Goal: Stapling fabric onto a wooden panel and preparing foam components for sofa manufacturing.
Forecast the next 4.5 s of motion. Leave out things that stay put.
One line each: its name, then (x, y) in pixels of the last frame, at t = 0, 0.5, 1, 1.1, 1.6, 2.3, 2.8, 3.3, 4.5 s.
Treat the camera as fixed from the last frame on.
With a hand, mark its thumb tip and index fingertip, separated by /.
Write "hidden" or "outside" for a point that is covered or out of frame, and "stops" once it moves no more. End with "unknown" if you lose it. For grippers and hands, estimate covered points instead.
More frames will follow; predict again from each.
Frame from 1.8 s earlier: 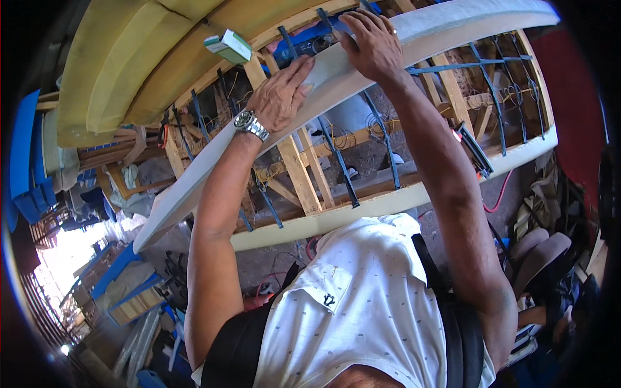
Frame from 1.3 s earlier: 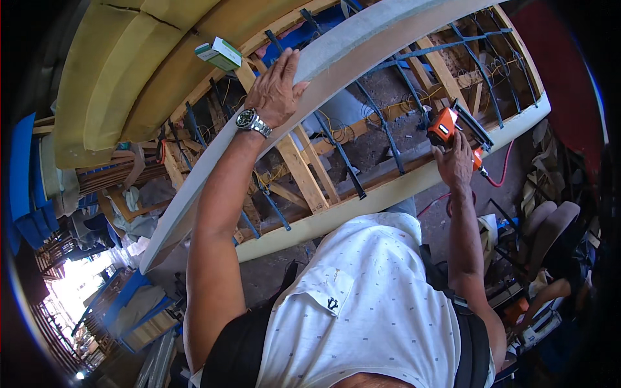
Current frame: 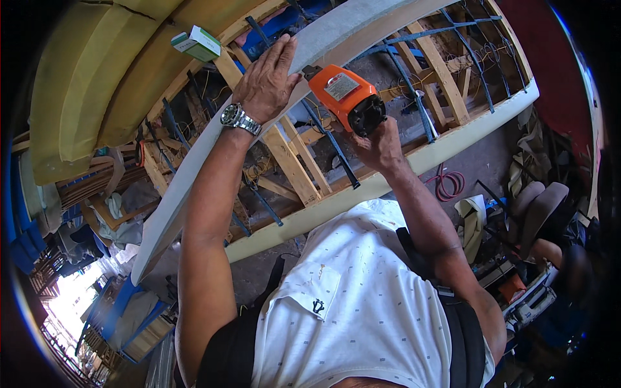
orange pneumatic staple gun: (346, 99) (344, 100) (337, 105) (338, 103) (339, 105) (341, 114) (336, 118) (325, 125) (320, 128)
long grey fabric-covered wooden panel: (306, 63) (306, 64) (303, 65) (301, 63) (285, 78) (295, 74) (294, 77) (289, 79) (281, 91)
left hand: (296, 74)/(292, 37) (297, 76)/(292, 38) (291, 78)/(291, 38) (288, 77)/(284, 37) (284, 54)/(287, 49) (284, 88)/(275, 52) (285, 94)/(277, 56) (280, 96)/(275, 57) (269, 105)/(259, 70)
right hand: (337, 131)/(342, 117) (335, 131)/(342, 118) (330, 134)/(337, 121) (331, 132)/(338, 119) (331, 137)/(338, 124) (330, 144)/(336, 127) (324, 148)/(332, 129) (316, 157)/(323, 138) (314, 158)/(320, 140)

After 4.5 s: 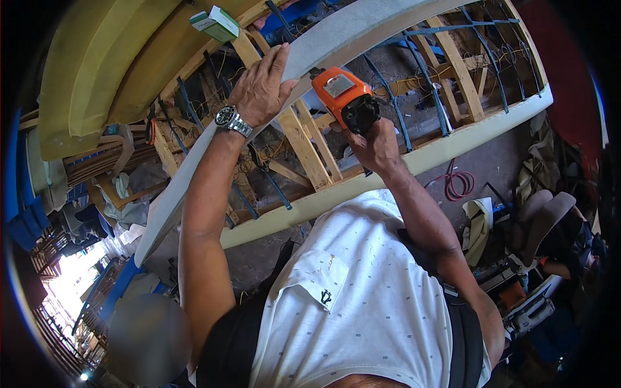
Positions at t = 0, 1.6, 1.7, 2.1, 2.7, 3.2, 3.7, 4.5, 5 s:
orange pneumatic staple gun: (345, 99) (337, 101) (337, 102) (336, 102) (320, 116) (312, 124) (337, 112) (285, 128) (301, 118)
long grey fabric-covered wooden panel: (305, 66) (284, 78) (284, 78) (289, 75) (286, 75) (283, 78) (273, 82) (238, 106) (260, 90)
left hand: (292, 79)/(284, 45) (266, 53)/(272, 56) (273, 58)/(275, 60) (275, 88)/(268, 56) (277, 94)/(269, 56) (273, 98)/(268, 58) (222, 154)/(192, 125) (200, 95)/(220, 99) (253, 80)/(256, 60)
right hand: (334, 133)/(341, 117) (326, 133)/(333, 121) (326, 132)/(332, 119) (323, 133)/(332, 122) (315, 150)/(321, 136) (314, 158)/(315, 139) (326, 145)/(333, 134) (274, 160)/(288, 147) (288, 148)/(295, 136)

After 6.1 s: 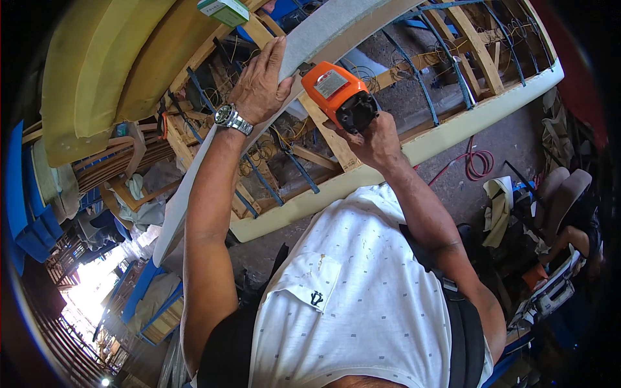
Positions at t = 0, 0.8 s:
long grey fabric-covered wooden panel: (299, 56) (285, 65)
left hand: (289, 77)/(281, 37) (280, 94)/(257, 50)

